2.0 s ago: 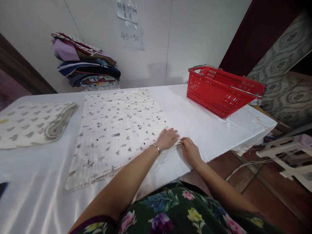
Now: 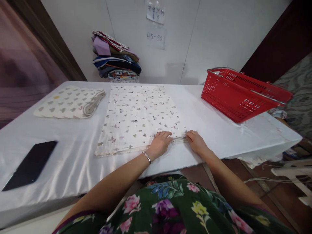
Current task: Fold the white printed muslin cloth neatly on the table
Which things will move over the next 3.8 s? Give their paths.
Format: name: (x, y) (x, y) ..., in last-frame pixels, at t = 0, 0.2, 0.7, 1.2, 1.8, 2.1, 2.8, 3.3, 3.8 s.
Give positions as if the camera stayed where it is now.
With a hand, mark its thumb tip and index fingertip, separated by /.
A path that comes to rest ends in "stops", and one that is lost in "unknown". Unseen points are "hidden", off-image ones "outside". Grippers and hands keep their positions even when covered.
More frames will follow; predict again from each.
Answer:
right hand: (186, 137)/(184, 138) (186, 137)/(184, 138) (182, 139)/(179, 135) (179, 139)/(177, 138) (180, 142)/(178, 141) (179, 141)/(177, 142) (180, 141)/(177, 141) (181, 140)/(177, 137) (186, 140)/(179, 135)

